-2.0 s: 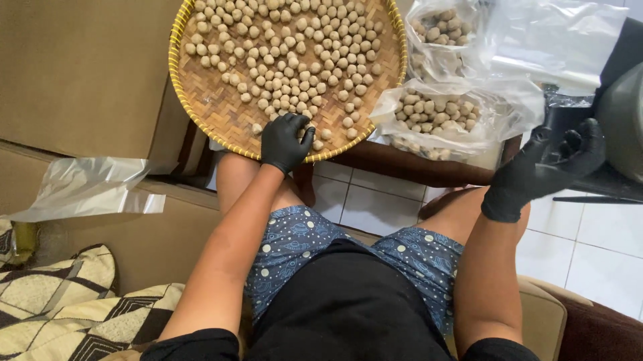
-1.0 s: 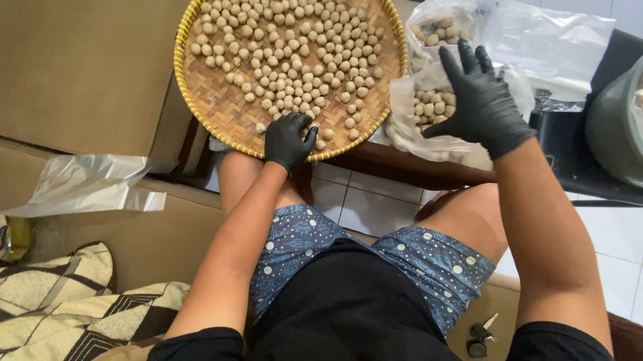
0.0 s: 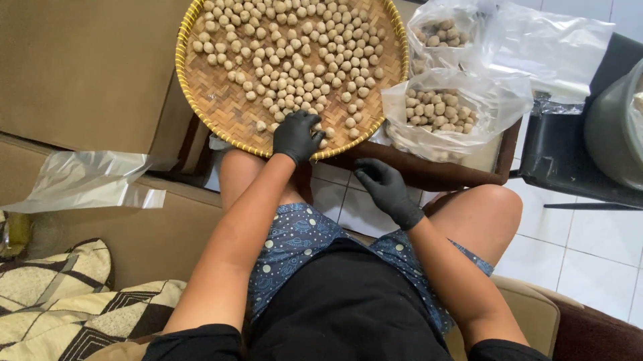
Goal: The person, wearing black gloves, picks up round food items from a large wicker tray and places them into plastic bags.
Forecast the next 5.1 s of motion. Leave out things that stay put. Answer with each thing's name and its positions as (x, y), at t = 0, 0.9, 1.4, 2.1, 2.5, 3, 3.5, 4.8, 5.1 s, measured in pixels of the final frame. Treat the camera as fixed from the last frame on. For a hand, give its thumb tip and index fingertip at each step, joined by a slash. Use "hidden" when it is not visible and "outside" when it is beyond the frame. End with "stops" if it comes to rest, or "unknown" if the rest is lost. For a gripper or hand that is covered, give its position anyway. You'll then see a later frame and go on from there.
handful of beige meatballs: hidden (332, 130) (328, 130) (328, 132) (333, 123) (337, 121) stops
right hand: (356, 172)/(354, 161) (343, 133)/(339, 128) (334, 134)/(331, 126) (328, 138)/(327, 125) (332, 125)/(333, 116) (334, 123)/(335, 112) (333, 120)/(335, 112) (336, 109)/(331, 106) (335, 104)/(333, 107)

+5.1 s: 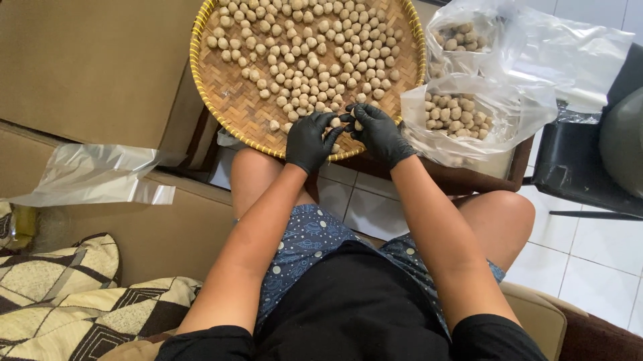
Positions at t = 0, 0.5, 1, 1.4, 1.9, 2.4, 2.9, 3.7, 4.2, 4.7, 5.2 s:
large clear bag of meatballs: (465, 118) (465, 118) (465, 118) (465, 118) (465, 118) (478, 129) (453, 129) (453, 133) (482, 131) (464, 124) (469, 121)
handful of beige meatballs: (357, 122) (346, 123) (396, 134) (459, 111) hidden hidden hidden hidden hidden hidden hidden
left hand: (341, 127)/(335, 116) (340, 138)/(340, 118) (343, 133)/(337, 114) (342, 132)/(337, 117) (346, 132)/(340, 114) (437, 131)/(422, 94) (424, 108)/(423, 117) (431, 134)/(430, 133) (462, 84)/(459, 69) (429, 120)/(419, 127) (426, 107)/(445, 69)
right hand: (353, 106)/(350, 108) (337, 120)/(338, 113) (394, 124)/(389, 117) (452, 116)/(461, 104) (527, 134)/(525, 118) (545, 117)/(550, 103) (497, 125)/(482, 131) (450, 133)/(466, 126) (579, 137)/(637, 101) (459, 136)/(470, 123) (467, 129)/(497, 86)

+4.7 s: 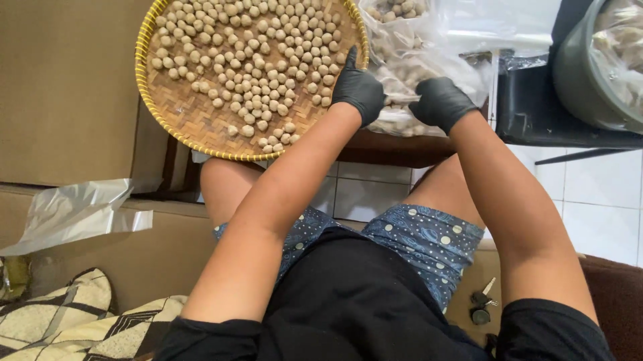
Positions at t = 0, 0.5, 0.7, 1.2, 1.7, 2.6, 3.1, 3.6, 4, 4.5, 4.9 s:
handful of beige meatballs: hidden hidden hidden hidden hidden hidden (286, 110) (293, 102) (298, 91) (286, 102) (286, 107)
left hand: (375, 96)/(369, 105) (364, 83)/(371, 42) (336, 74)/(327, 50) (275, 122)/(262, 108) (272, 118)/(266, 109) (276, 121)/(270, 107) (274, 115)/(270, 108) (272, 114)/(261, 107) (272, 115)/(264, 109) stops
right hand: (409, 105)/(418, 90) (406, 96)/(425, 48) (385, 94)/(392, 66) (293, 149)/(293, 130) (283, 118)/(276, 102) (281, 118)/(276, 105) (282, 113)/(280, 103) (290, 103)/(291, 96) (288, 88)/(295, 83) (286, 113)/(282, 100) (287, 112)/(284, 100)

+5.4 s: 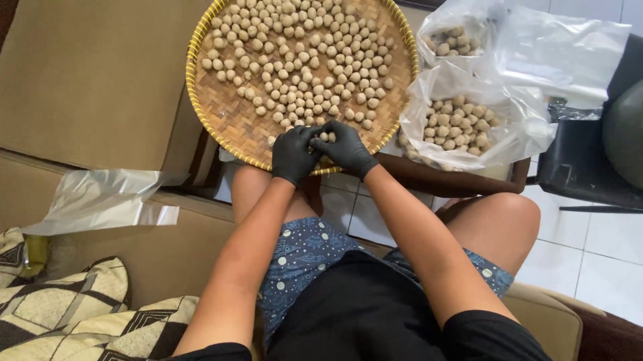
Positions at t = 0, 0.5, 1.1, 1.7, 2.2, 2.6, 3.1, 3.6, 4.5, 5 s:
handful of beige meatballs: (328, 136) (333, 129) (370, 99) (351, 120) (350, 121) (342, 105) (480, 26) hidden hidden hidden
right hand: (311, 141)/(320, 132) (327, 128)/(325, 120) (379, 95)/(368, 81) (352, 110)/(349, 117) (340, 117)/(348, 113) (346, 94)/(342, 100) (471, 34)/(476, 25) (488, 14)/(488, 13) (349, 137)/(349, 116) (319, 157)/(321, 141)

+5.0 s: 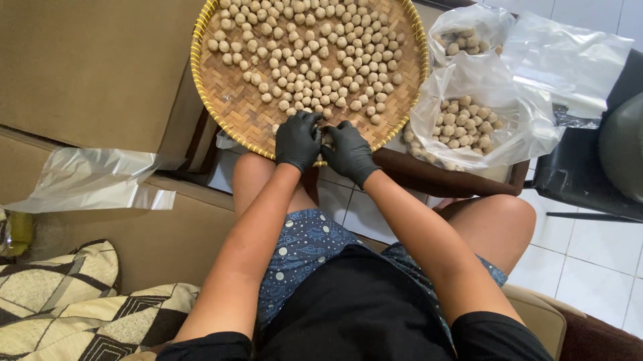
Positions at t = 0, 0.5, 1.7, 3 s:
handful of beige meatballs: hidden (338, 137) (335, 128) (337, 116)
left hand: (318, 129)/(319, 117) (324, 130)/(320, 122) (321, 101)/(327, 91) (332, 107)/(326, 99)
right hand: (323, 148)/(326, 133) (333, 138)/(331, 133) (337, 123)/(335, 129) (341, 119)/(338, 122)

